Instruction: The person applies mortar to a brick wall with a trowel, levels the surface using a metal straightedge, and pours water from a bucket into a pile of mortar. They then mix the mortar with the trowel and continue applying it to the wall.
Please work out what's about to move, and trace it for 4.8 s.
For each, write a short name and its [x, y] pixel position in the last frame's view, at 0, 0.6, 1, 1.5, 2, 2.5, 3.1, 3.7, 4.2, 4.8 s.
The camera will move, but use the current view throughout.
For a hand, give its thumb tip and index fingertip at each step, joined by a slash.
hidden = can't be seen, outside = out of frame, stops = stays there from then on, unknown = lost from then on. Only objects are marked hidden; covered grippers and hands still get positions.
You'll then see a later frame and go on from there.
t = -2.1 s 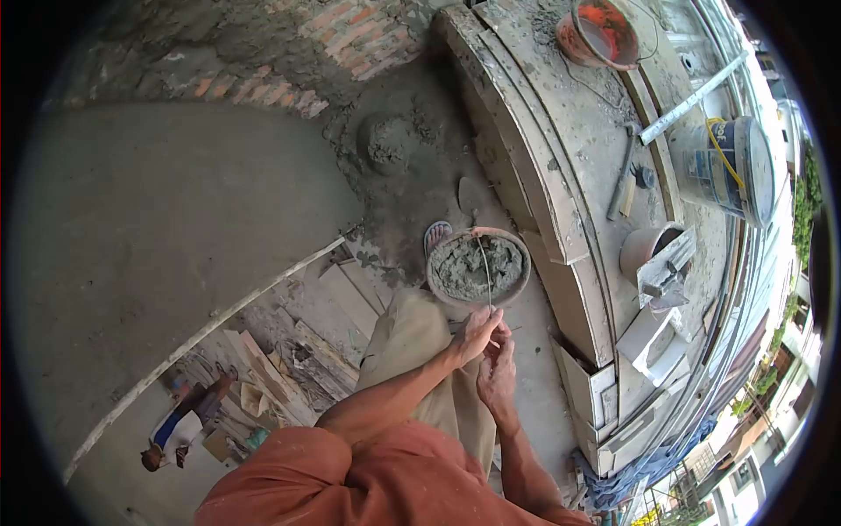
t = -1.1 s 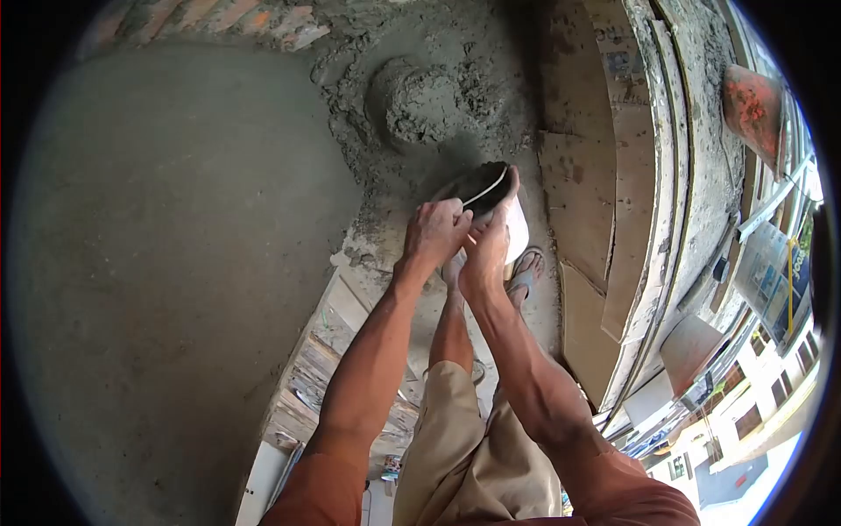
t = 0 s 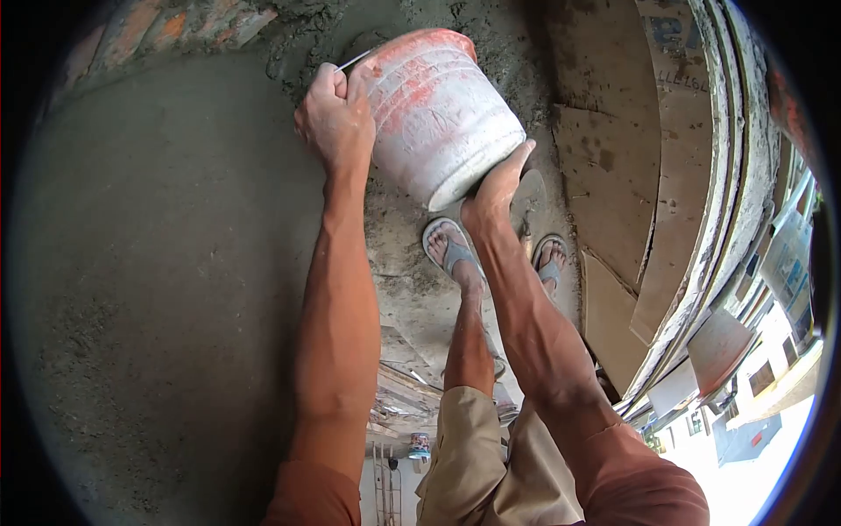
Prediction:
cement-stained orange plastic bucket: [434, 116] [396, 88] [402, 111] [398, 138] [490, 77] [565, 112] [545, 88] [529, 61] [496, 77] [513, 154]
left hand: [369, 68]/[344, 96] [327, 171]/[336, 166] [338, 171]/[351, 160] [367, 203]/[377, 190] [412, 111]/[433, 122] [396, 151]/[436, 143] [414, 135]/[447, 128] [435, 96]/[453, 99] [415, 105]/[433, 117] [455, 202]/[455, 227]
right hand: [529, 143]/[496, 137] [492, 23]/[489, 15] [455, 46]/[464, 43] [411, 73]/[426, 62] [561, 42]/[570, 30] [703, 105]/[695, 44] [665, 106]/[659, 65] [642, 76]/[615, 48] [594, 71]/[575, 54] [606, 201]/[579, 179]

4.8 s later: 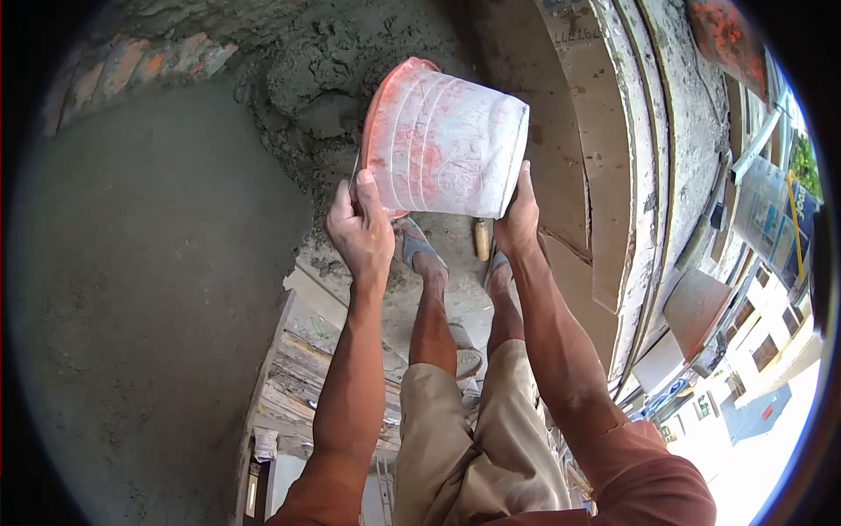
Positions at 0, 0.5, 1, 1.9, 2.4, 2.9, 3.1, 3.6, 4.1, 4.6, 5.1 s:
cement-stained orange plastic bucket: [444, 142] [425, 235] [581, 334] [517, 431] [486, 413] [486, 413] [486, 413] hidden hidden hidden hidden
pointed trowel with wooden handle: [482, 234] [482, 234] [482, 234] [482, 234] [482, 234] [482, 234] [482, 234] [482, 234] [473, 191] [341, 51] [301, 64]
left hand: [360, 174]/[371, 200] [554, 330]/[522, 348] [602, 426]/[571, 427] [511, 426]/[523, 403] [499, 421]/[510, 398] [489, 427]/[488, 409] [481, 425]/[473, 408] [456, 418]/[437, 406] [454, 404]/[433, 391] [500, 333]/[486, 344] [515, 312]/[508, 334]
right hand: [525, 165]/[500, 151] [542, 294]/[522, 286] [599, 383]/[576, 366] [512, 461]/[513, 459] [479, 425]/[469, 418] [497, 396]/[496, 390] [514, 368]/[513, 360] [463, 253]/[464, 241] [475, 254]/[491, 227] [405, 95]/[382, 66] [352, 77]/[354, 74]

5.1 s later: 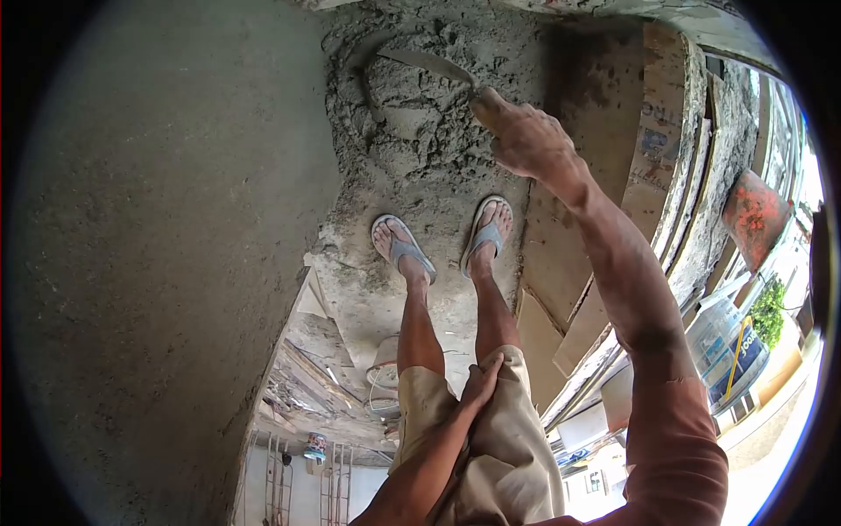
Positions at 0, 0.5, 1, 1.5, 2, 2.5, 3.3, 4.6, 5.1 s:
pointed trowel with wooden handle: [456, 76] [433, 79] [435, 68] [421, 89] [391, 82] [499, 86] [446, 120] [418, 136] [444, 43]
right hand: [499, 124]/[497, 120] [480, 118]/[469, 110] [456, 119]/[450, 96] [434, 103]/[423, 109] [409, 92]/[397, 114] [524, 129]/[527, 133] [467, 162]/[459, 143] [417, 163]/[418, 146] [474, 82]/[467, 76]

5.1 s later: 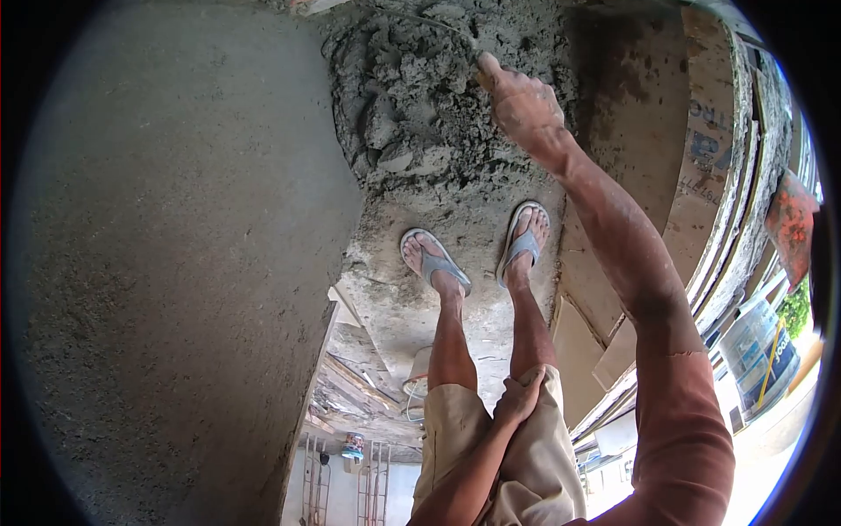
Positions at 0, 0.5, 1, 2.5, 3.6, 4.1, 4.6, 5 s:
pointed trowel with wooden handle: [460, 37] [532, 133] [458, 96] [396, 187] [472, 156] [487, 49] [454, 106] [492, 166]
right hand: [502, 83]/[492, 75] [548, 191]/[551, 168] [477, 137]/[474, 115] [406, 218]/[411, 228] [469, 172]/[481, 160] [515, 97]/[519, 94] [511, 125]/[494, 108] [527, 188]/[524, 168]

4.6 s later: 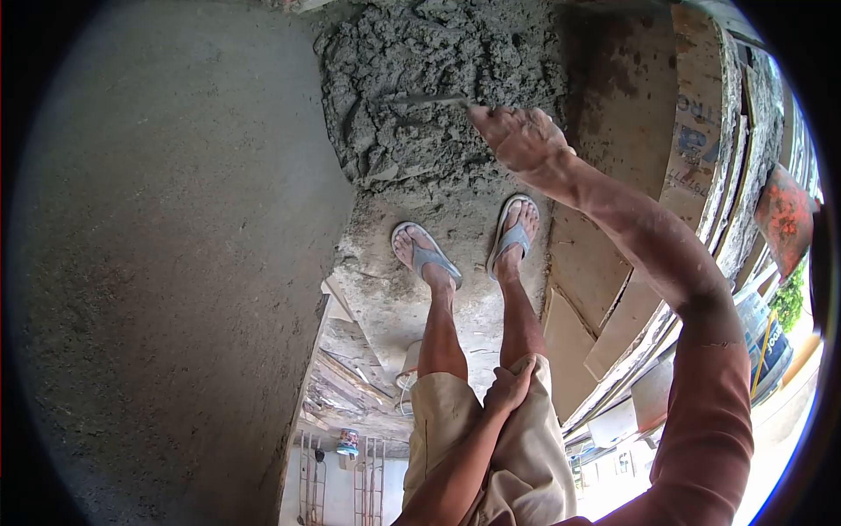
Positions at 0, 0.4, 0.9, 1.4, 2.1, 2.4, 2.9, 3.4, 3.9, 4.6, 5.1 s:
pointed trowel with wooden handle: [444, 101] [482, 160] [437, 157] [437, 158] [467, 137] [427, 185] [460, 81] [465, 126] [473, 152] [454, 74] [479, 106]
right hand: [500, 120]/[483, 103] [516, 181]/[513, 161] [488, 162]/[466, 154] [463, 214]/[466, 194] [473, 193]/[488, 188] [420, 201]/[428, 199] [463, 123]/[478, 120] [504, 144]/[507, 129] [500, 200]/[503, 183] [495, 111]/[492, 106] [512, 129]/[516, 118]

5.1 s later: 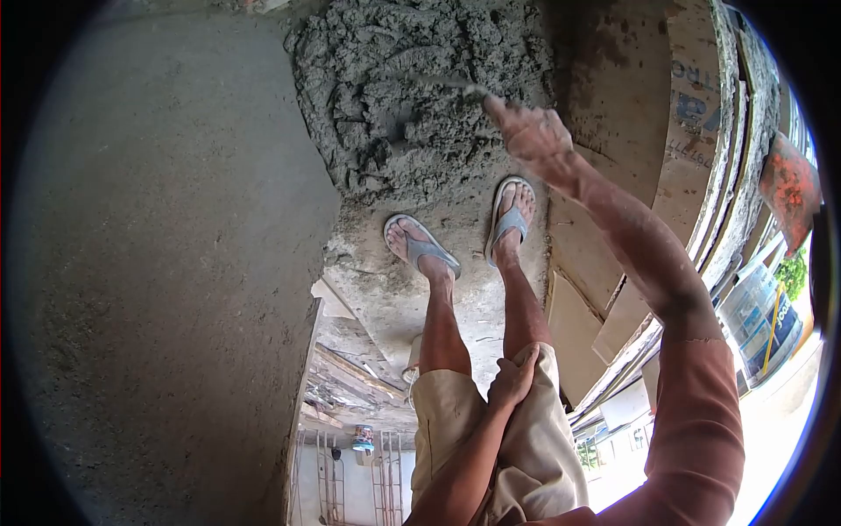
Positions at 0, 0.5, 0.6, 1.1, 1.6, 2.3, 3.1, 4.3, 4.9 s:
pointed trowel with wooden handle: [460, 87] [452, 133] [403, 185] [447, 151] [457, 138] [492, 86] [470, 150] [552, 170] [596, 265]
left hand: [535, 347]/[496, 367] [536, 346]/[499, 364] [533, 347]/[498, 365] [525, 351]/[495, 365] [530, 348]/[497, 368] [533, 350]/[497, 368] [531, 347]/[497, 365] [526, 354]/[493, 362] [465, 432]/[452, 420]
right hand: [497, 107]/[501, 96] [472, 197]/[477, 181] [415, 226]/[420, 228] [456, 161]/[441, 185] [488, 148]/[474, 172] [497, 151]/[496, 144] [483, 159]/[472, 175] [522, 201]/[533, 187] [469, 427]/[469, 425]

